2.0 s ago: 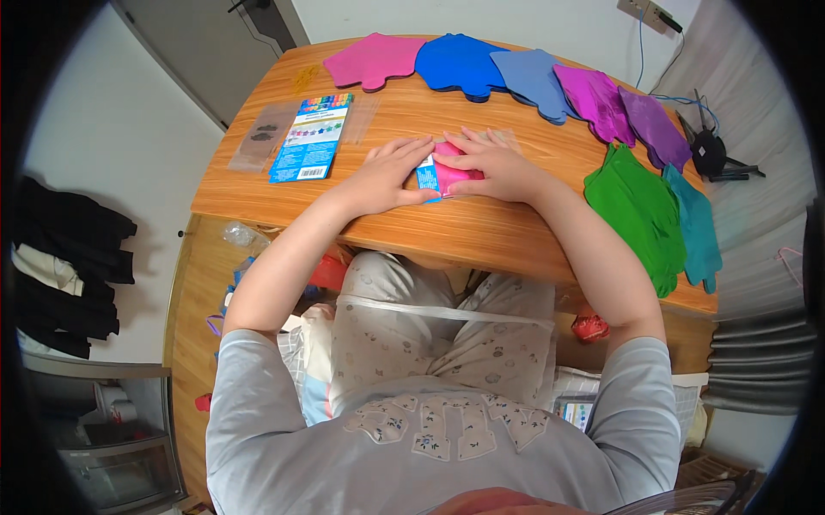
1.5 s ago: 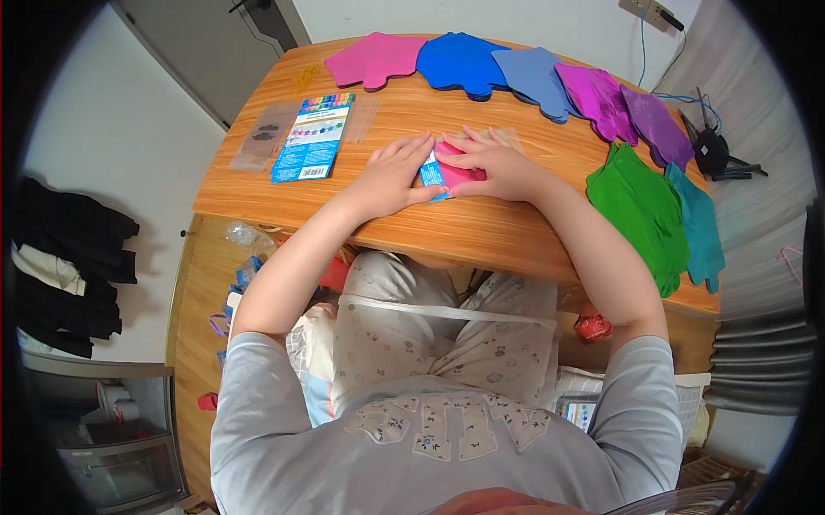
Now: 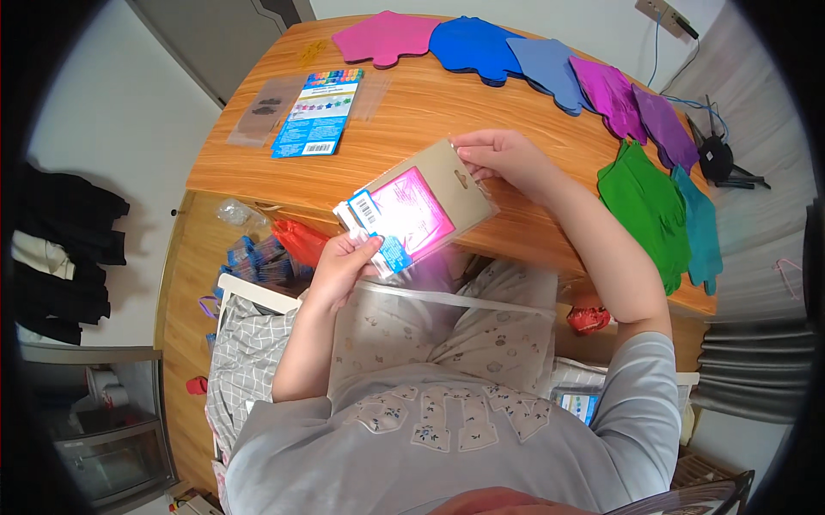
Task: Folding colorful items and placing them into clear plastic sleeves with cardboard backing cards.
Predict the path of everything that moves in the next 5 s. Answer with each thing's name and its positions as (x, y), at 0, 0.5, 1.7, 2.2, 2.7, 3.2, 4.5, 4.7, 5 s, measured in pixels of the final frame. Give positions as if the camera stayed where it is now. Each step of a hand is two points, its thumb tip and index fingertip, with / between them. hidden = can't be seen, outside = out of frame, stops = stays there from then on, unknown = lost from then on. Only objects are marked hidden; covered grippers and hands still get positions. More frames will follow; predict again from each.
pink balloon packet in clear sleeve: (418, 210) (418, 208) (423, 198) (420, 195) (422, 194) (425, 196) (441, 179) (441, 179) (453, 176)
left hand: (374, 238)/(385, 235) (367, 237)/(380, 230) (363, 223)/(378, 220) (368, 227)/(380, 219) (368, 225)/(380, 217) (378, 232)/(377, 231) (240, 469)/(268, 464) (363, 272)/(378, 255) (434, 213)/(445, 191)
right hand: (461, 156)/(449, 148) (469, 170)/(464, 163) (481, 181)/(456, 163) (471, 165)/(470, 152) (475, 162)/(470, 150) (473, 158)/(464, 154) (381, 128)/(375, 125) (379, 125)/(374, 123) (442, 110)/(442, 100)

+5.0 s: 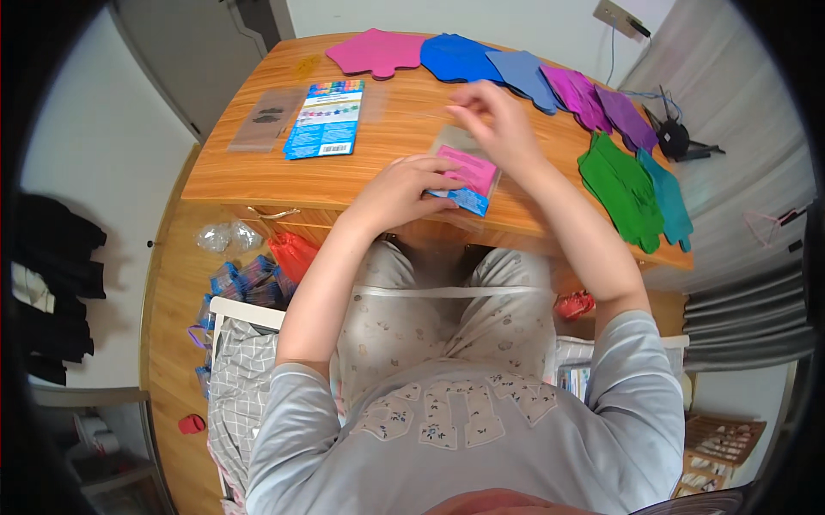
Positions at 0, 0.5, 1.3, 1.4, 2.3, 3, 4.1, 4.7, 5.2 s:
pink balloon packet in clear sleeve: (465, 169) (467, 175) (465, 177) (466, 181) (479, 192) (479, 193) (476, 200) stops
thin clear adhesive backing strip: hidden (518, 231) (508, 231) (509, 232) (505, 252) (508, 257) hidden hidden hidden
left hand: (452, 202)/(460, 182) (465, 213)/(468, 198) (468, 212)/(471, 201) (474, 212)/(475, 203) (508, 226)/(504, 183) (517, 235)/(503, 165) (490, 251)/(502, 192) (474, 249)/(493, 208) unknown
right hand: (456, 112)/(456, 103) (542, 247)/(557, 242) (526, 248)/(534, 244) (529, 248)/(537, 246) (532, 232)/(532, 221) (538, 220)/(538, 209) (524, 237)/(519, 214) (520, 234)/(515, 217) (519, 230)/(513, 215)

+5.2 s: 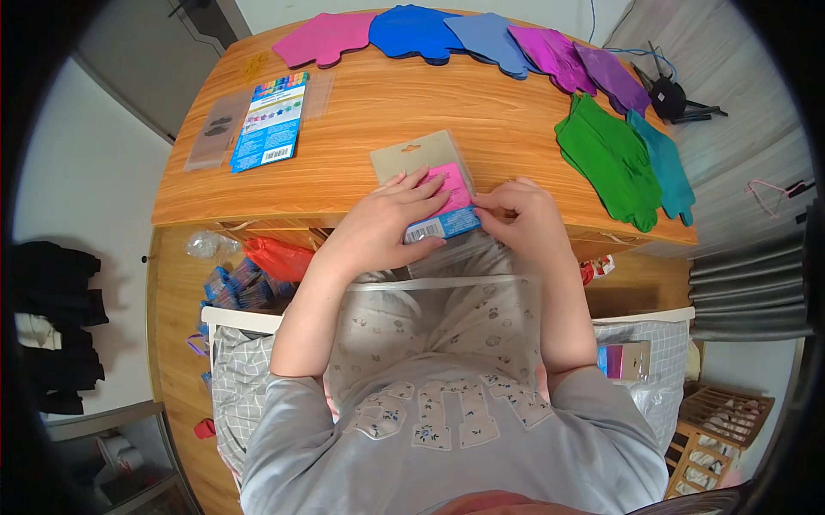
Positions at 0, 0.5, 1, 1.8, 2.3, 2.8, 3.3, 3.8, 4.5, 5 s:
pink balloon packet in clear sleeve: (427, 187) (426, 187) (428, 186) (427, 189) (424, 195) (424, 191) (424, 192) (427, 188) (433, 206) (429, 227)
right hand: (486, 215)/(478, 199) (486, 212)/(479, 199) (487, 211)/(479, 199) (417, 270)/(415, 260) (417, 279)/(414, 275) (613, 220)/(600, 217) (475, 252)/(473, 221) (470, 235)/(472, 227) (445, 263)/(452, 228) (451, 279)/(444, 259)

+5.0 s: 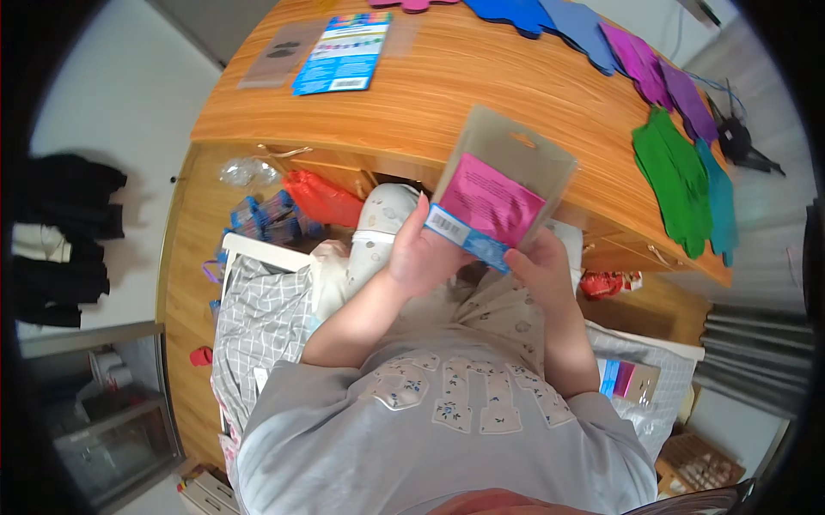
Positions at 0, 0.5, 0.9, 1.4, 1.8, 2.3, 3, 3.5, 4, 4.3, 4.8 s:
pink balloon packet in clear sleeve: (498, 193) (510, 183) (541, 186) (547, 186) (544, 187) (541, 186) (534, 186) (536, 192) (531, 258) (600, 368) (591, 382)
thin clear adhesive backing strip: hidden hidden (271, 197) (268, 169) (274, 165) hidden hidden hidden hidden hidden hidden
left hand: (415, 190)/(488, 193) (455, 254)/(463, 255) (263, 204)/(265, 205) (277, 184)/(279, 180) (286, 173)/(283, 172) (299, 182)/(298, 183) (304, 189)/(301, 184) (305, 173)/(303, 176) (293, 188)/(297, 180) (280, 175)/(286, 179) (279, 177)/(284, 180)
right hand: (508, 252)/(505, 230) (511, 235)/(511, 224) (534, 233)/(536, 220) (539, 235)/(542, 220) (535, 239)/(538, 226) (534, 239)/(539, 225) (532, 240)/(537, 222) (532, 244)/(537, 226) (530, 295)/(539, 280) (596, 374)/(601, 372) (603, 409)/(608, 401)

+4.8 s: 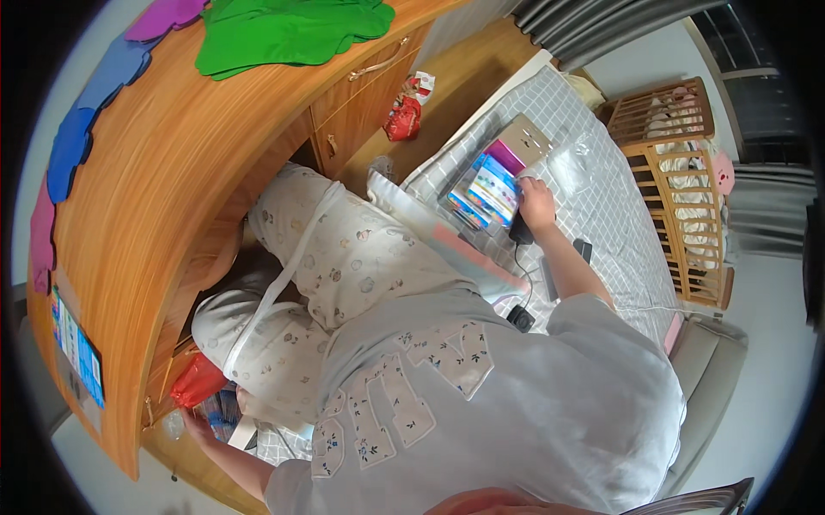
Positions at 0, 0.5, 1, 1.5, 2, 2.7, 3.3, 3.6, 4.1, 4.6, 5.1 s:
thick stack of balloon packets: (476, 206) (476, 206) (481, 199) (480, 202) (492, 202) (80, 226) (87, 231) (91, 226) (92, 227) (91, 222) (67, 234)
left hand: (178, 403)/(183, 397) (181, 407)/(180, 403) (183, 392)/(184, 389) (184, 381)/(187, 380) (197, 370)/(201, 366) (130, 234)/(51, 230) (132, 233)/(94, 223) (146, 237)/(113, 219) (144, 238)/(116, 220) (134, 239)/(102, 220) (158, 166)/(93, 124)
right hand: (526, 194)/(520, 184) (482, 180)/(493, 162) (487, 194)/(480, 182) (485, 198)/(479, 182) (497, 197)/(494, 169) (132, 209)/(121, 125) (173, 220)/(135, 129) (178, 220)/(134, 135) (177, 226)/(127, 145) (166, 212)/(129, 163) (160, 212)/(124, 155)

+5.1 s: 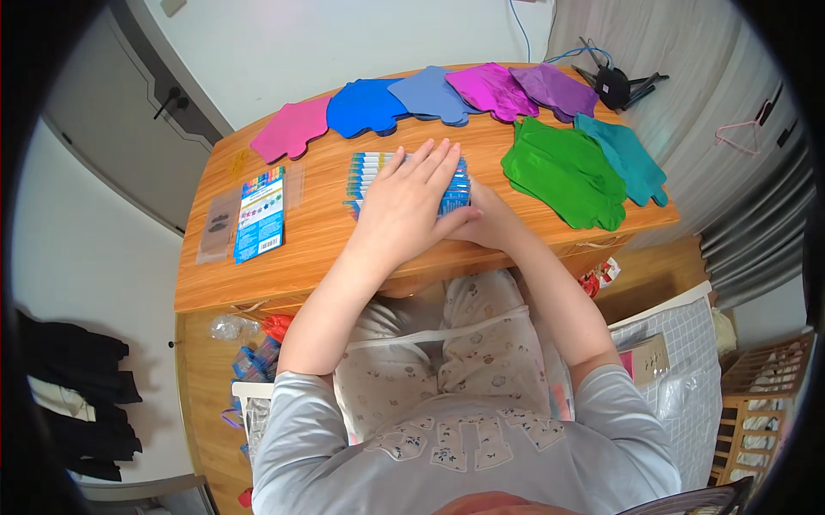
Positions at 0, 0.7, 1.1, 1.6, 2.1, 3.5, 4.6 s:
thick stack of balloon packets: (410, 185) (407, 181) (362, 176) (323, 179) (414, 283) (465, 359) (476, 363)
small stack of balloon packets: hidden hidden hidden hidden hidden (587, 389) (578, 403)
left hand: (473, 213)/(454, 146) (467, 210)/(455, 146) (404, 221)/(371, 199) (316, 205)/(332, 167) (380, 317)/(412, 279) (434, 354)/(457, 349) (450, 362)/(464, 353)
right hand: (435, 230)/(435, 174) (429, 222)/(432, 184) (415, 205)/(414, 177) (352, 214)/(335, 201) (465, 366)/(449, 366) (609, 361)/(596, 372) (573, 378)/(562, 391)

